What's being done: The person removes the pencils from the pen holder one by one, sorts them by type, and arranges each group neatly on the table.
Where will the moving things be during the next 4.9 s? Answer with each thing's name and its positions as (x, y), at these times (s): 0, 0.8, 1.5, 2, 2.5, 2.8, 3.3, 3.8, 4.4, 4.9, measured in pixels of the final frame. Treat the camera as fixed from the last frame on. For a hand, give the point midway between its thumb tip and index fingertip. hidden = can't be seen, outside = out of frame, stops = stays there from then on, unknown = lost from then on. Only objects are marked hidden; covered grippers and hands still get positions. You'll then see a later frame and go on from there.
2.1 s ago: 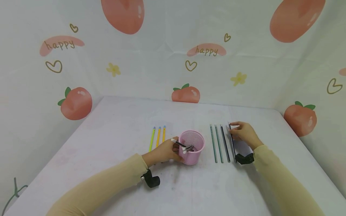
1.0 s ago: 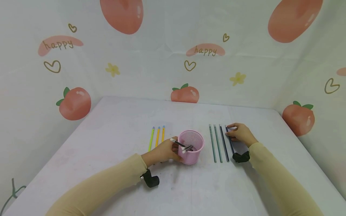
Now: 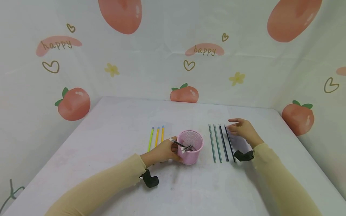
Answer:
black pencil with white eraser: (188, 149) (188, 149) (188, 149) (188, 149) (188, 149) (188, 148) (189, 145) (198, 133) (222, 116) (227, 121)
right hand: (227, 124) (204, 124) (189, 147) (187, 152) (186, 152) (186, 152) (188, 148) (199, 131) (224, 110) (229, 108)

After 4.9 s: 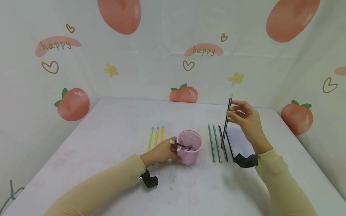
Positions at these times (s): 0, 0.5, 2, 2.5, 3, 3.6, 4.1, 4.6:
black pencil with white eraser: (227, 121) (234, 129) (234, 143) stops
right hand: (228, 108) (234, 114) (231, 133) (230, 133) (230, 133) (231, 124) (213, 122) (188, 146)

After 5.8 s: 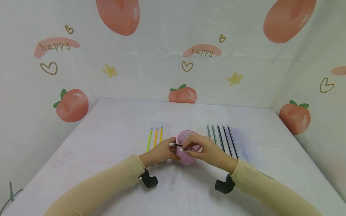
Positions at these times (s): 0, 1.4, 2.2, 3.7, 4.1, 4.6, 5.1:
black pencil with white eraser: (187, 149) (212, 119) (228, 119) (240, 141) stops
right hand: (184, 153) (213, 118) (230, 107) (236, 130) (236, 133) stops

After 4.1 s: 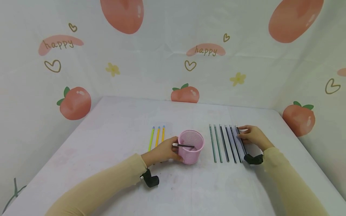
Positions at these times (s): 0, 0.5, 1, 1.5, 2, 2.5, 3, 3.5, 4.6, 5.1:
black pencil with white eraser: (184, 146) (184, 146) (184, 146) (184, 146) (184, 146) (184, 146) (184, 146) (184, 146) (186, 147) (192, 139)
right hand: (238, 134) (238, 135) (238, 134) (238, 134) (238, 130) (225, 117) (202, 123) (184, 140) (181, 150) (190, 138)

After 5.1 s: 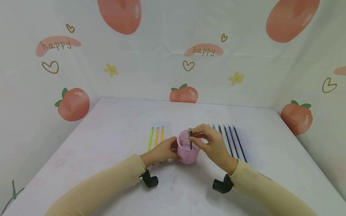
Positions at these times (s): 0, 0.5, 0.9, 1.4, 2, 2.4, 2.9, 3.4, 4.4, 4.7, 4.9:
black pencil with white eraser: (190, 139) (211, 120) (229, 109) (236, 113) (242, 126) (246, 133) (247, 140) (246, 143) stops
right hand: (189, 138) (212, 117) (230, 104) (239, 101) (241, 109) (243, 118) (243, 127) (241, 131) stops

